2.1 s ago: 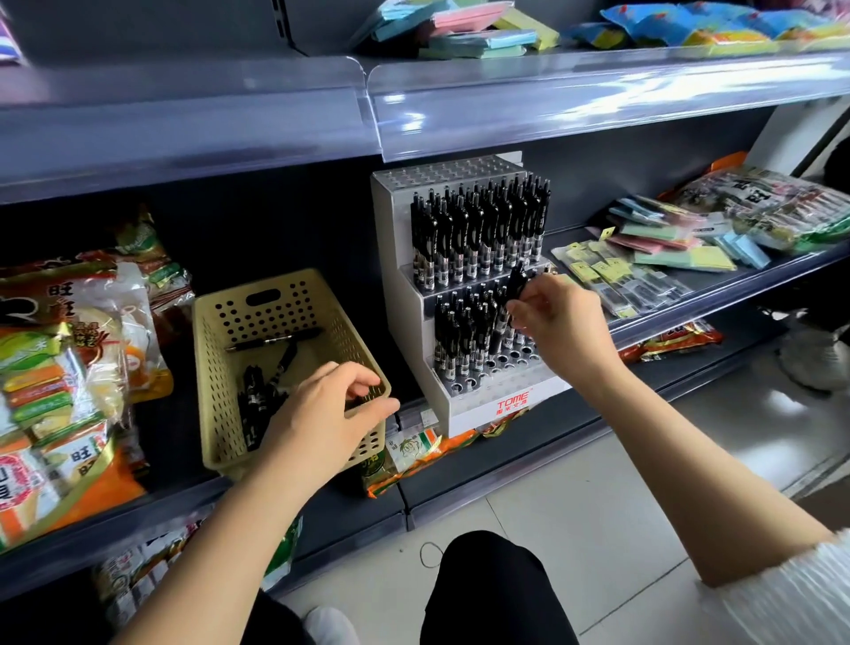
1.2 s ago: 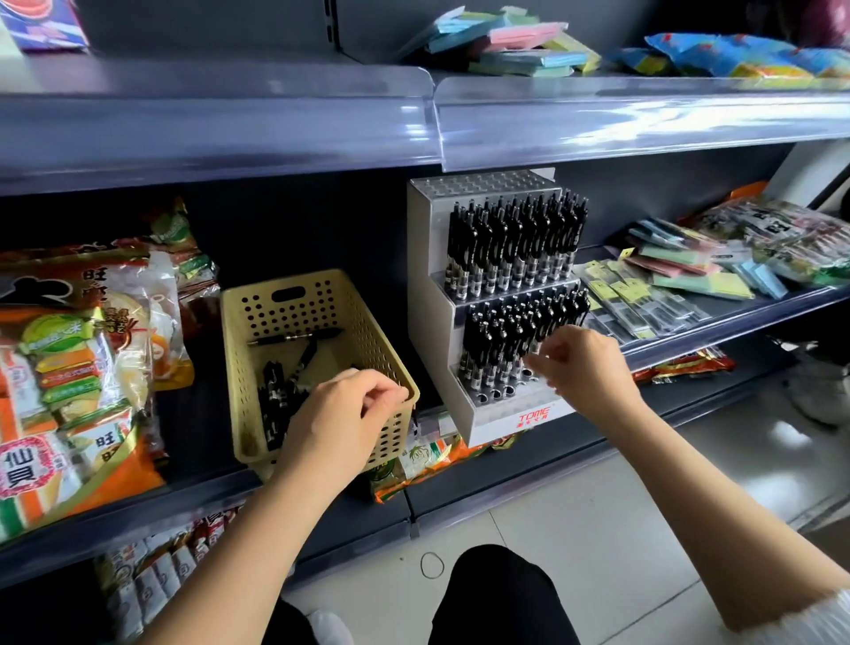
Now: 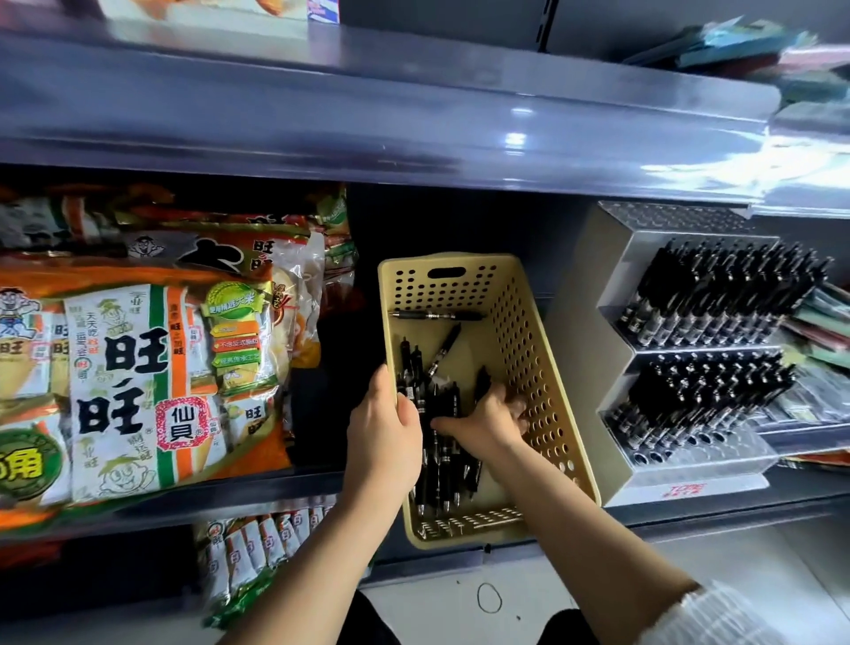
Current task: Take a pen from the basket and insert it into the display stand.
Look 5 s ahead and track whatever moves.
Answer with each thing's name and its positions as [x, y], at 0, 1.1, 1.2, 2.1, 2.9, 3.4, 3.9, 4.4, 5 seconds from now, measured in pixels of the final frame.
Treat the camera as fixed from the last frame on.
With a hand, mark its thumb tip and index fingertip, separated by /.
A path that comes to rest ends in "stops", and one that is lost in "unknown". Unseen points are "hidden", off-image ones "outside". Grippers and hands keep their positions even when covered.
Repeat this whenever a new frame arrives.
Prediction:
bunch of black pens: [475, 426] [495, 369] [508, 364] [647, 407] [681, 448] [629, 412] stops
black gel pen: hidden hidden hidden hidden [680, 489] [774, 451] [816, 402] [748, 402] hidden
left hand: [397, 386]/[381, 353] [422, 347]/[394, 335] [438, 336]/[407, 313] [646, 455]/[614, 363] [694, 455]/[699, 463] [643, 430]/[637, 430] [649, 430]/[650, 433] [644, 428]/[642, 441] [647, 431]/[644, 429]
right hand: [432, 424]/[496, 386] [467, 354]/[465, 346] [482, 347]/[478, 337] [615, 409]/[586, 394] [713, 465]/[694, 450] [779, 436]/[766, 434] [809, 395]/[817, 397] [739, 392]/[751, 400] [725, 405]/[737, 433]

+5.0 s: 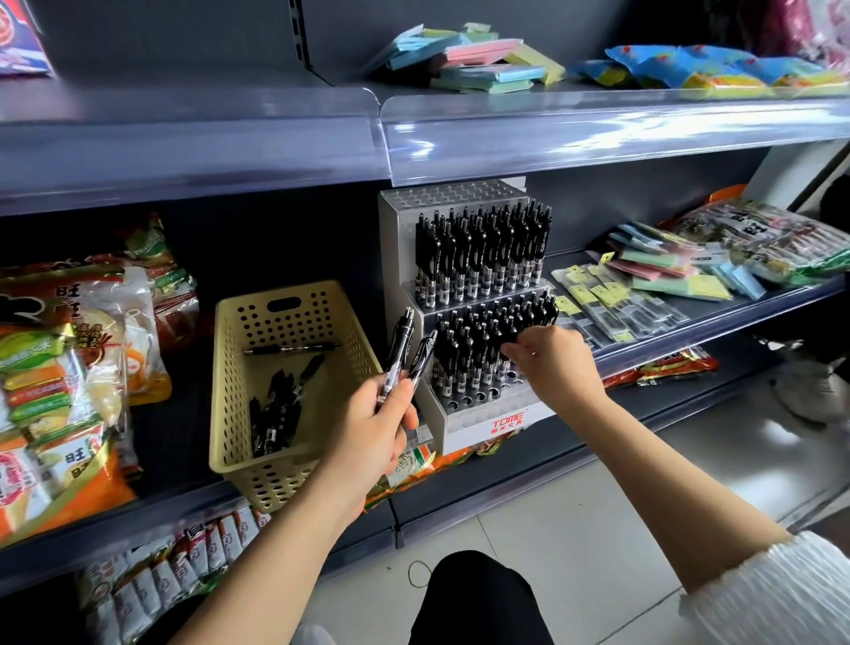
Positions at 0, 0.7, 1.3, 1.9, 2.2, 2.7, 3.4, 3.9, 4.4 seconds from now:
bunch of black pens: [401, 364] [443, 377] [414, 370] [410, 363] [422, 366] [448, 365] [430, 367] [436, 366] [471, 364]
black gel pen: hidden [471, 375] [532, 327] [523, 349] hidden hidden hidden hidden hidden
black gel pen: hidden hidden hidden hidden [439, 362] [551, 324] [532, 348] [533, 350] hidden
left hand: [409, 378]/[416, 377] [456, 396]/[466, 396] [419, 378]/[433, 375] [422, 371]/[435, 374] [436, 382]/[450, 382] [464, 380]/[477, 372] [445, 381]/[463, 389] [447, 375]/[466, 383] [454, 380]/[485, 386]
right hand: [506, 343]/[522, 363] [462, 376]/[473, 389] [541, 313]/[534, 309] [521, 339]/[530, 354] [510, 330]/[519, 341] [570, 308]/[566, 310] [535, 329]/[534, 335] [538, 336]/[538, 345] [506, 356]/[503, 359]

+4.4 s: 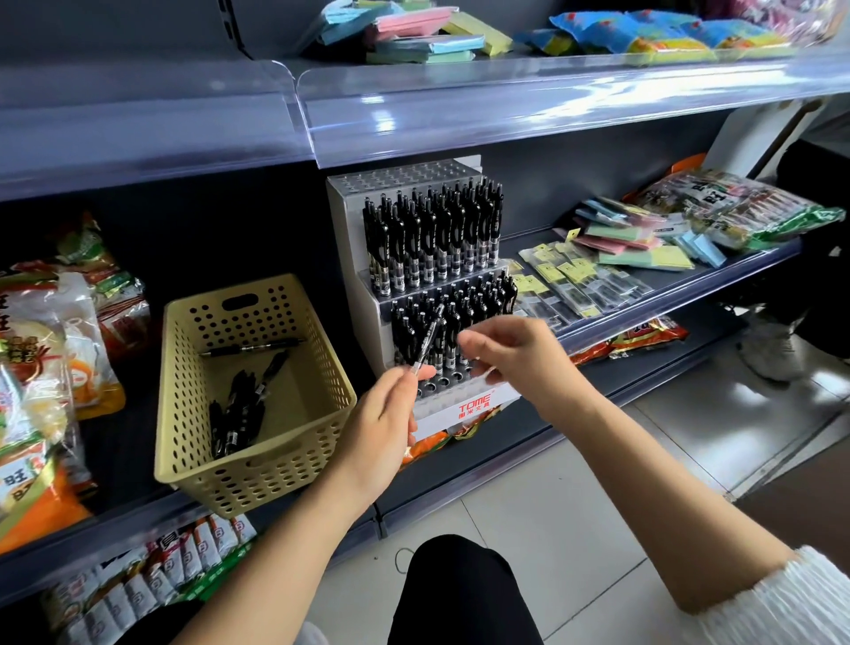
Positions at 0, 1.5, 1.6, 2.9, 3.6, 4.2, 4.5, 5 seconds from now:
beige perforated plastic basket: [251, 390] [251, 390] [251, 390] [251, 390] [251, 390] [276, 382] stops
tiered pen display stand: [426, 297] [426, 297] [426, 297] [395, 275] stops
bunch of black pens: [424, 350] [505, 322] hidden hidden hidden hidden hidden hidden
bunch of black pens: [238, 414] [238, 414] [238, 414] [238, 414] [235, 421] [233, 426] [231, 431] [229, 440]
left hand: [407, 368]/[439, 371] [419, 410]/[402, 383] [423, 413]/[398, 387] [392, 398]/[368, 353] [256, 362]/[270, 335] [172, 395]/[181, 397] stops
right hand: [461, 339]/[458, 343] [505, 315]/[510, 320] [509, 317]/[523, 306] [472, 326]/[470, 349] [339, 337]/[325, 331] [226, 400]/[233, 403] [209, 430]/[215, 434] [206, 445]/[194, 442]

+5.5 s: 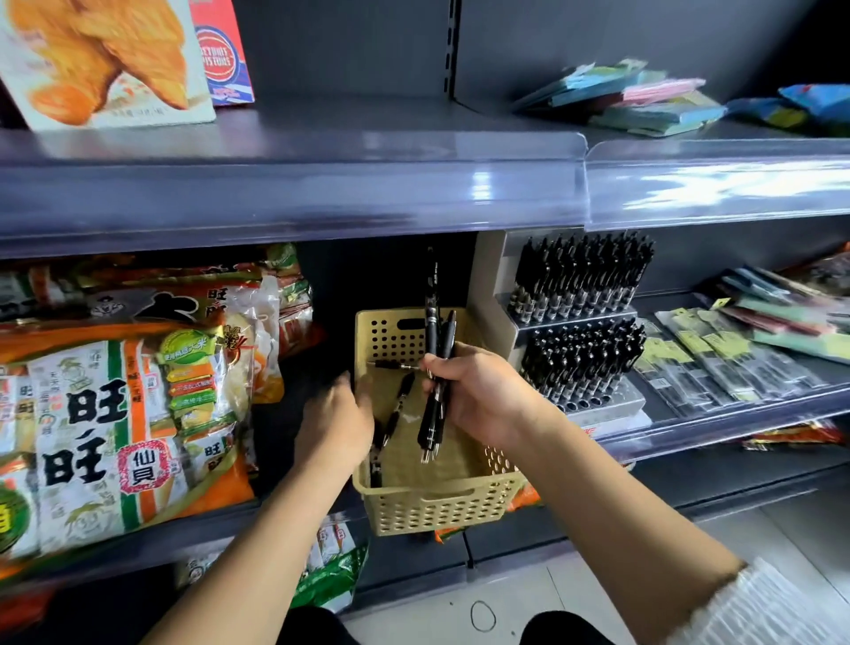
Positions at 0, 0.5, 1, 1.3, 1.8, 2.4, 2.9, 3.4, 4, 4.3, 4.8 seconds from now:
bunch of black pens: [436, 379] [461, 417] [489, 393] [485, 400] [497, 402] [533, 387] [583, 397] [572, 380] [551, 365] [551, 364] [579, 393]
black gel pen: hidden hidden hidden hidden [514, 425] [600, 411] [646, 405] [688, 365] [638, 364] hidden hidden
left hand: [363, 369]/[356, 375] [415, 345]/[446, 356] [508, 377]/[471, 370] [525, 384]/[490, 374] [524, 400]/[500, 396] [556, 420]/[544, 442] [623, 448]/[602, 435] [615, 397]/[557, 386] [559, 375]/[560, 402] [562, 374]/[561, 400] [594, 392]/[603, 412]
right hand: [418, 365]/[416, 348] [439, 419]/[424, 399] [477, 388]/[477, 351] [476, 378]/[486, 362] [503, 389]/[499, 387] [615, 385]/[605, 376] [658, 393]/[647, 385] [703, 353]/[711, 356] [644, 357]/[647, 374] [643, 352]/[652, 350] [598, 382]/[613, 395]

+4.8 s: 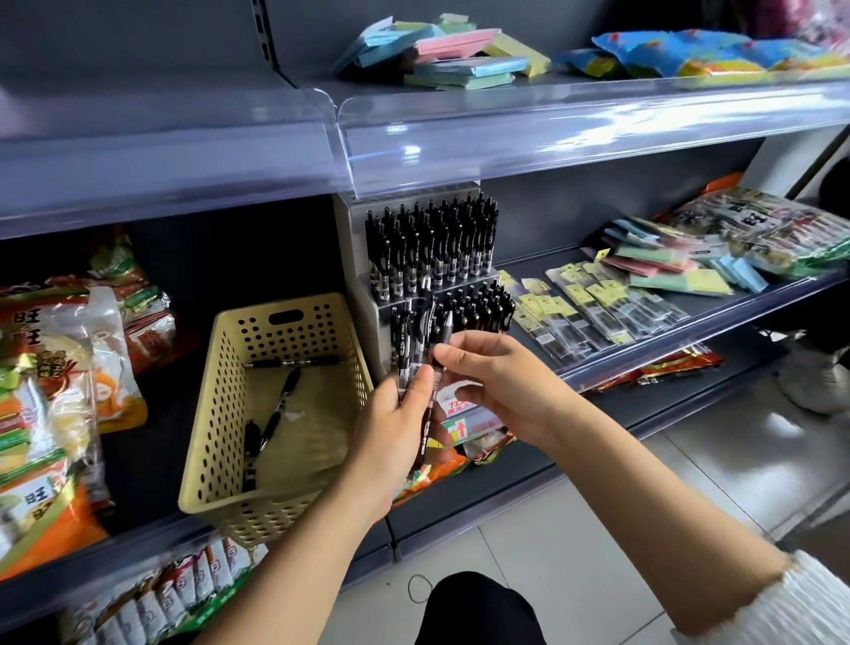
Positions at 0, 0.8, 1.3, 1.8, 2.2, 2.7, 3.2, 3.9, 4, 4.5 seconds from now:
bunch of black pens: [414, 366] [371, 331] [404, 341] [404, 336] [402, 345] [404, 355] [387, 351] [392, 352] [404, 354] [432, 347]
black gel pen: [432, 392] [482, 357] [526, 313] [511, 317] [510, 326] hidden hidden hidden hidden hidden
black gel pen: hidden hidden hidden [422, 316] [431, 325] [441, 333] [508, 316] [505, 334] hidden hidden
left hand: [429, 363]/[443, 380] [413, 348]/[410, 362] [412, 348]/[433, 361] [414, 349]/[420, 371] [414, 357]/[424, 360] [424, 358]/[434, 370] [410, 349]/[432, 359] [394, 343]/[420, 350] [391, 354]/[422, 353] [416, 362]/[425, 344]
right hand: [432, 352]/[444, 363] [508, 360]/[508, 356] [536, 294]/[545, 301] [517, 298]/[525, 301] [511, 324]/[523, 317] [452, 325]/[454, 330] [516, 299]/[517, 304] [507, 327]/[510, 332] [508, 318]/[520, 326] [446, 314]/[443, 322]

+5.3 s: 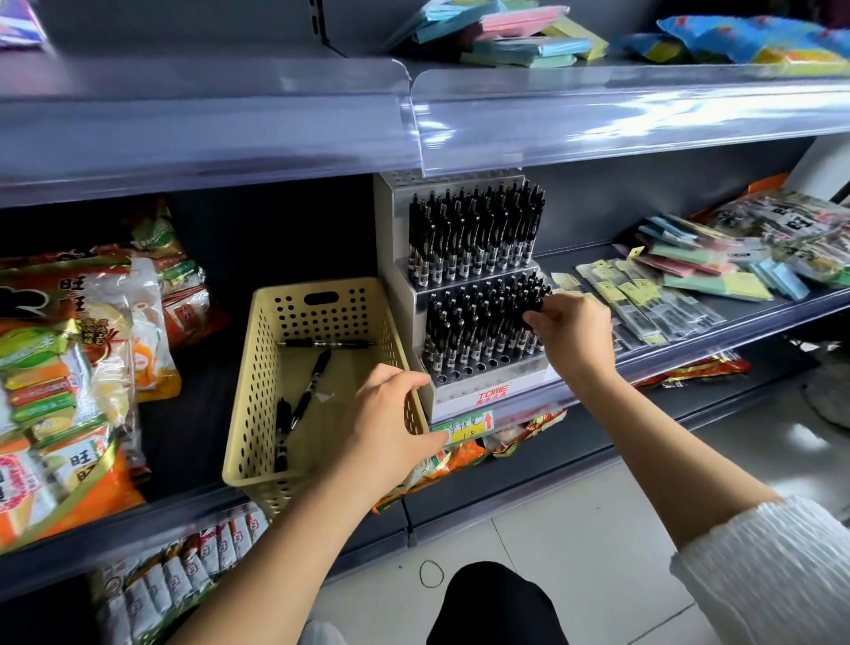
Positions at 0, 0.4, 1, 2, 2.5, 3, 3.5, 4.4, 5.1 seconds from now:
beige perforated plastic basket: [323, 391] [324, 390] [337, 388] [343, 390] [344, 387] [339, 390] stops
bunch of black pens: [304, 391] [304, 391] [304, 391] [294, 415] [328, 415] [334, 341] [398, 366] [452, 355] [426, 332]
black gel pen: hidden hidden hidden hidden hidden hidden hidden [501, 347] [544, 309]
left hand: [456, 419]/[433, 359] [420, 373]/[396, 333] [253, 406]/[252, 386] [255, 407]/[247, 375] [251, 399]/[243, 372] [254, 339]/[247, 330] [401, 388]/[412, 397] [459, 384]/[448, 395] [440, 354]/[426, 374]
right hand: [531, 312]/[543, 332] [525, 304]/[549, 303] [296, 389]/[302, 400] [285, 433]/[298, 445] [313, 417]/[328, 412] [308, 326]/[320, 334] [369, 373]/[377, 381] [506, 337]/[519, 344] [557, 291]/[556, 299]

